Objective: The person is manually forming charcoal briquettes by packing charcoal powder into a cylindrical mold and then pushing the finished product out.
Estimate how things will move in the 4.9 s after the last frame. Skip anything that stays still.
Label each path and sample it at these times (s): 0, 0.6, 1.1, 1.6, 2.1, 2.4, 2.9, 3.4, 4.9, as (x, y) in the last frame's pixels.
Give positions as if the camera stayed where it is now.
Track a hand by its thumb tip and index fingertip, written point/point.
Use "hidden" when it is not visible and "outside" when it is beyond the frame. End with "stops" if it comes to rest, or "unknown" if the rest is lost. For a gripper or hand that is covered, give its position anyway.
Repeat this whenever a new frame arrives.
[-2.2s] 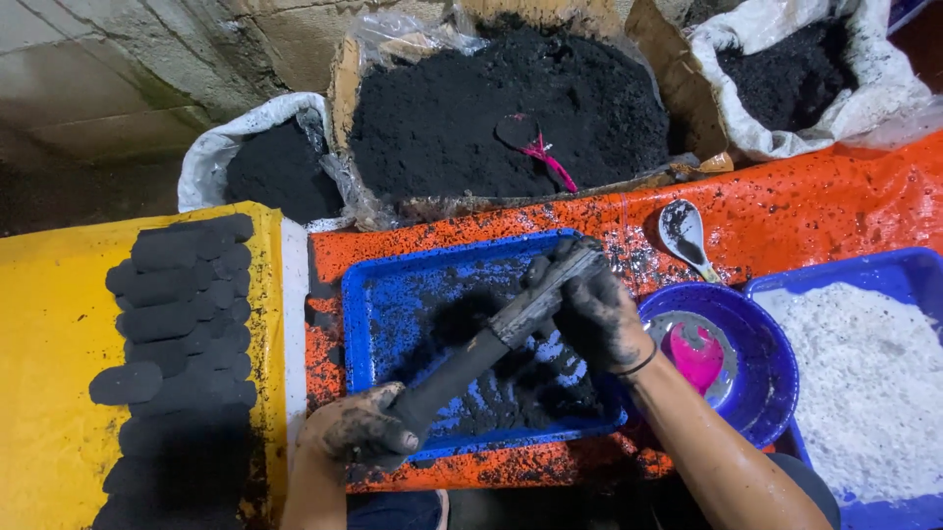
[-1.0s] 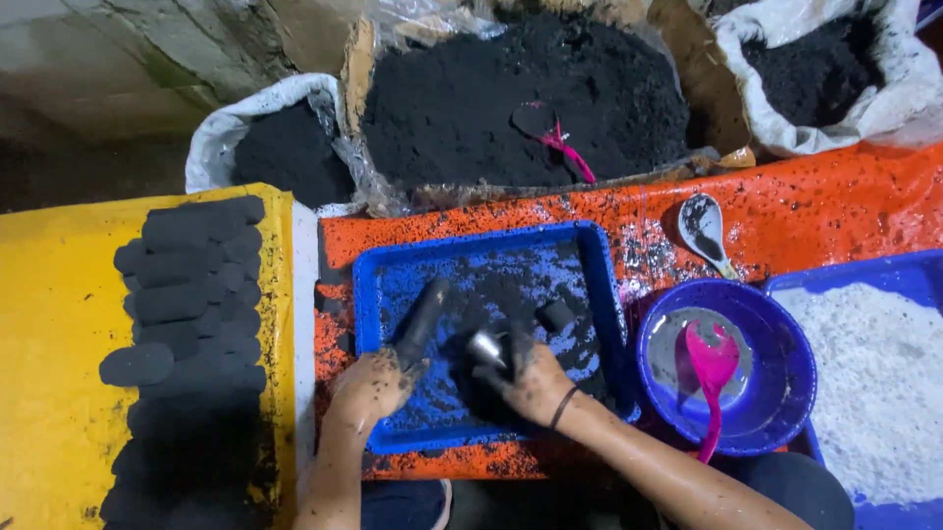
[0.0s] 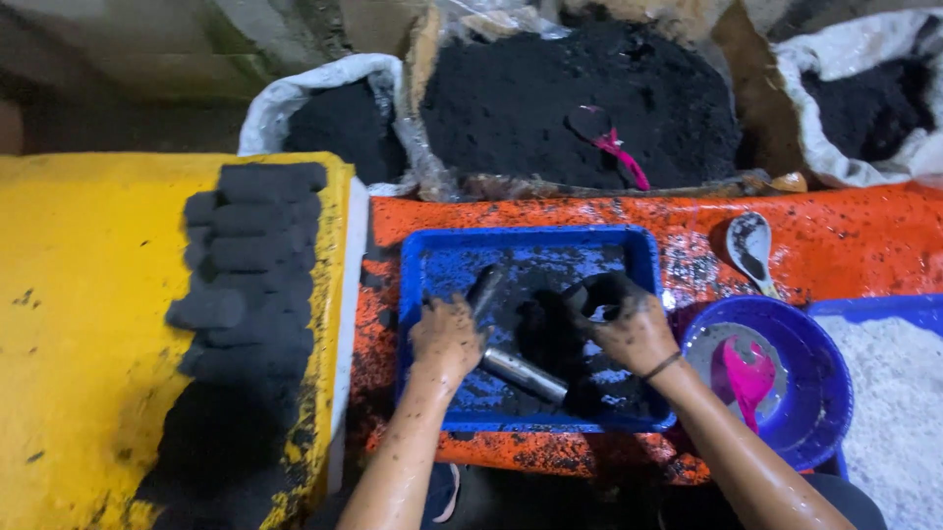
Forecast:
shiny metal tube mold: (523, 375) (523, 375) (523, 375) (523, 375) (513, 372) (565, 335) (583, 328) (591, 332) (618, 317)
dark plunger rod: (477, 299) hidden hidden hidden (484, 303) (496, 297) (517, 290) stops
short cylindrical charcoal briquette: (601, 294) (331, 278) (234, 230) (245, 234) stops
left hand: (481, 331)/(456, 301) (487, 324)/(460, 306) (488, 321)/(467, 294) (500, 327)/(483, 294) (487, 318)/(488, 318) (566, 310)/(563, 296) (587, 315)/(579, 299) (570, 323)/(562, 315) (560, 347)/(555, 324)
right hand: (575, 315)/(585, 283) (305, 299)/(317, 254) (184, 257)/(183, 208) (225, 234)/(236, 191) (530, 409)/(529, 360) (562, 355)/(568, 322) (564, 336)/(574, 290) (592, 346)/(603, 309) (560, 357)/(563, 307)

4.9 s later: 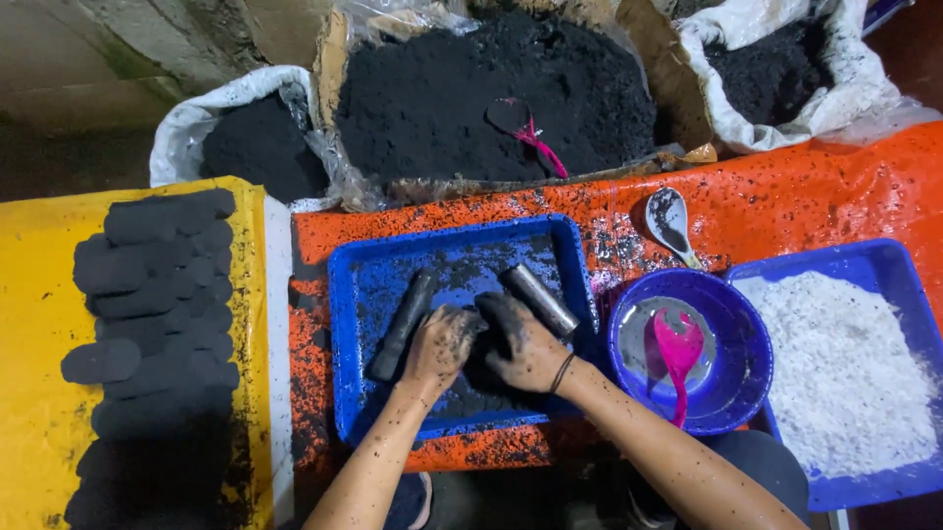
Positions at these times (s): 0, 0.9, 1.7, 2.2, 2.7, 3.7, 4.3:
dark plunger rod: (402, 325) (393, 289) (360, 278) (369, 277) (381, 279) stops
left hand: (487, 336)/(483, 313) (404, 316)/(390, 309) (375, 291)/(363, 281) (384, 292)/(373, 280) (389, 292)/(377, 279) (394, 296)/(382, 281) (398, 294)/(384, 276)
right hand: (482, 348)/(480, 298) (458, 355)/(472, 287) (438, 400)/(410, 378) (461, 383)/(440, 373) (459, 375)/(430, 357) (459, 361)/(507, 318) (424, 410)/(397, 344)

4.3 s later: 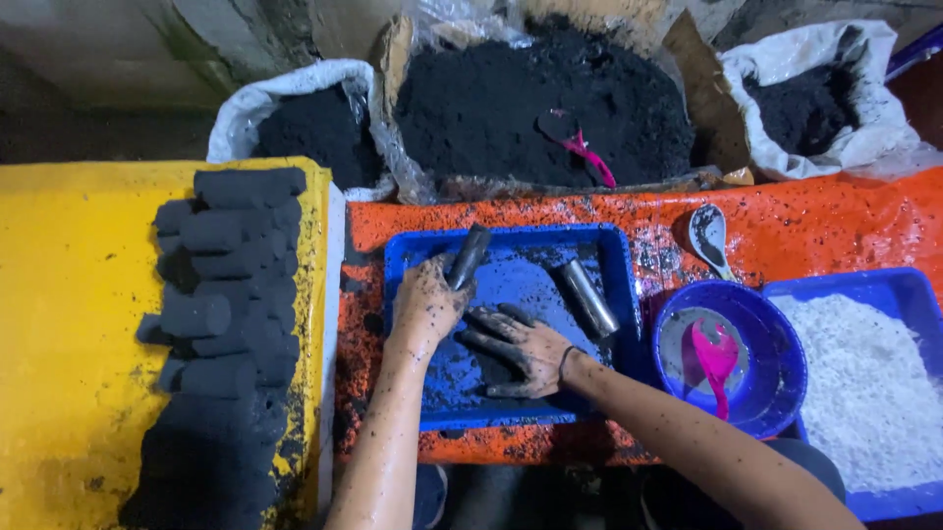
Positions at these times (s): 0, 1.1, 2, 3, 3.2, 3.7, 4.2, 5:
shiny metal tube mold: (589, 297) (589, 297) (583, 280) (506, 278) (514, 277) (514, 279) stops
dark plunger rod: (467, 261) (466, 304) (473, 278) hidden hidden hidden hidden hidden
left hand: (473, 277)/(454, 261) (463, 326)/(451, 313) (456, 304)/(454, 269) (514, 251)/(486, 235) (524, 261)/(506, 238) (523, 262)/(506, 236) (521, 252)/(495, 226) (522, 272)/(503, 247)
right hand: (482, 393)/(460, 328) (493, 412)/(462, 396) (554, 350)/(571, 296) (542, 432)/(520, 353) (545, 435)/(503, 376) (520, 435)/(484, 406) (518, 431)/(504, 414) (555, 324)/(558, 356)

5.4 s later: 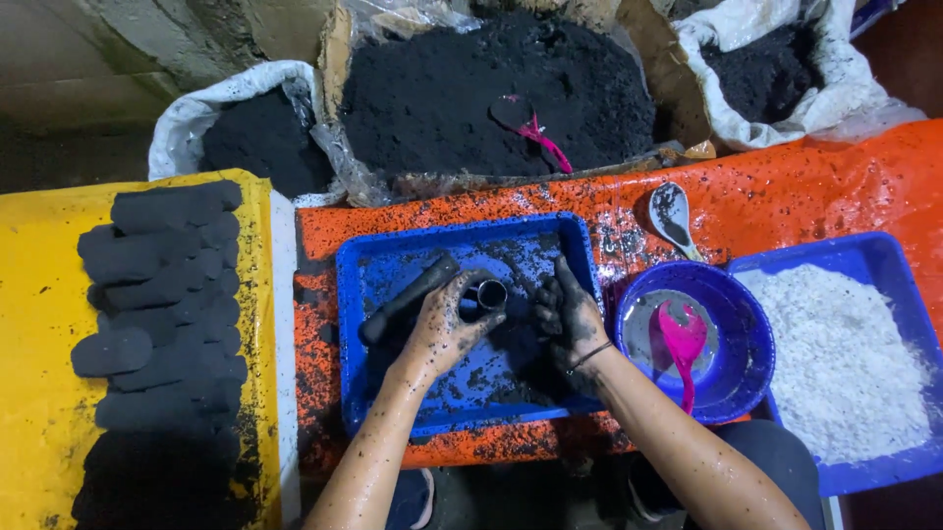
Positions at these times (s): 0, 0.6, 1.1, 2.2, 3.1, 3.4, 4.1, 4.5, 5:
shiny metal tube mold: (485, 297) (497, 302) (499, 301) (502, 308) (476, 296) (469, 291) (469, 298) stops
left hand: (504, 305)/(493, 276) (508, 313)/(504, 283) (505, 311)/(498, 285) (502, 329)/(509, 309) (497, 316)/(490, 286) (484, 305)/(478, 281) (482, 311)/(473, 309) (483, 308)/(474, 303) (480, 308)/(475, 289)
right hand: (557, 256)/(556, 291) (573, 223)/(580, 270) (563, 221)/(569, 266) (524, 264)/(514, 298) (579, 251)/(557, 233) (515, 320)/(520, 271) (553, 337)/(556, 314) (531, 385)/(539, 367) (504, 386)/(507, 382)

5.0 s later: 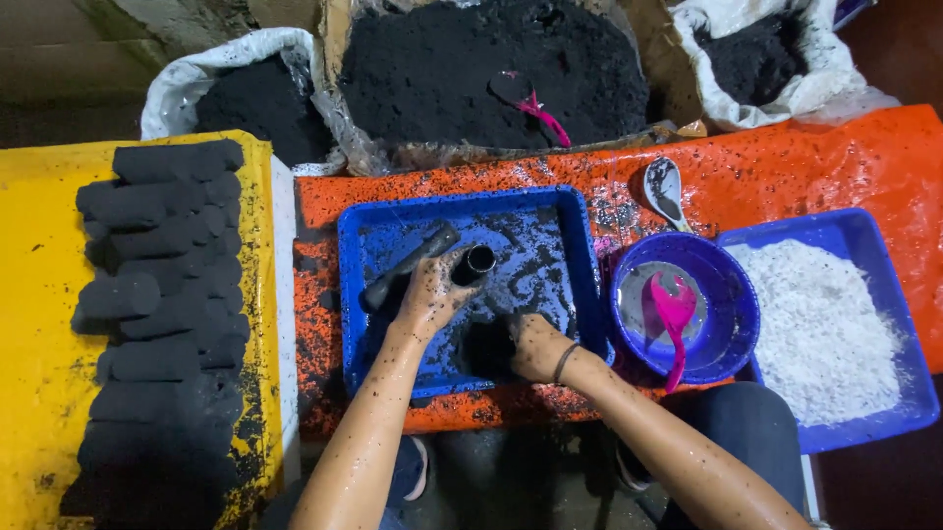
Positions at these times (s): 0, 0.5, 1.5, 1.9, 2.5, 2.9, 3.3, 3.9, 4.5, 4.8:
left hand: (485, 274)/(479, 257) (481, 275)/(476, 259) (482, 268)/(478, 264) (485, 271)/(479, 263) (493, 279)/(485, 261) (493, 272)/(481, 261) (488, 274)/(475, 276) (482, 281)/(476, 260) (456, 282)/(462, 274) (484, 275)/(477, 260)
right hand: (504, 355)/(507, 351) (476, 369)/(464, 382) (532, 366)/(533, 374) (530, 352)/(522, 340) (468, 314)/(494, 253) (486, 301)/(484, 271) (500, 315)/(493, 284) (509, 213)/(505, 215) (464, 236)/(453, 229) (495, 305)/(511, 244)

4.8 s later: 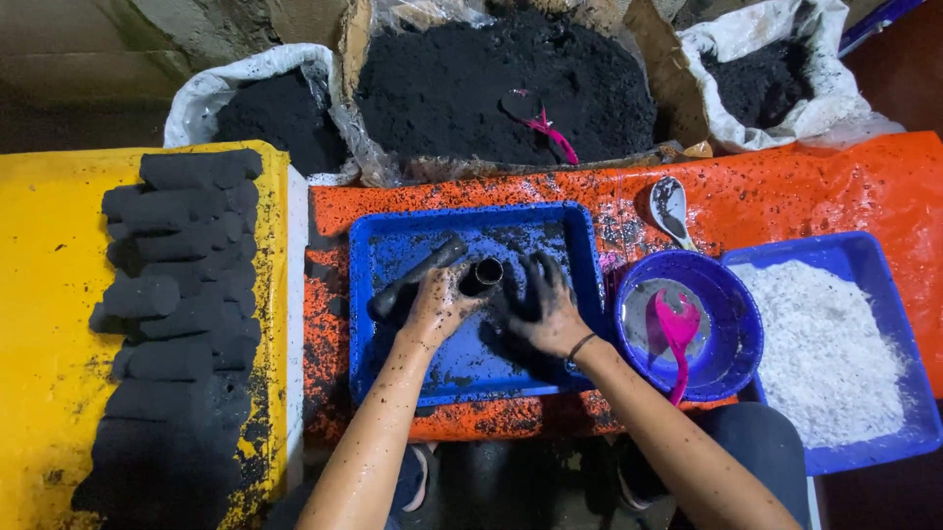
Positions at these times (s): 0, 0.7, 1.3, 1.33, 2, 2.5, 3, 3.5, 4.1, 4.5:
right hand: (500, 317)/(517, 258) (481, 367)/(471, 326) (501, 295)/(495, 266) (493, 300)/(487, 270) (535, 363)/(524, 309) (498, 345)/(489, 305) (507, 335)/(510, 332) (485, 286)/(492, 267) (537, 359)/(537, 342) (542, 370)/(548, 351)

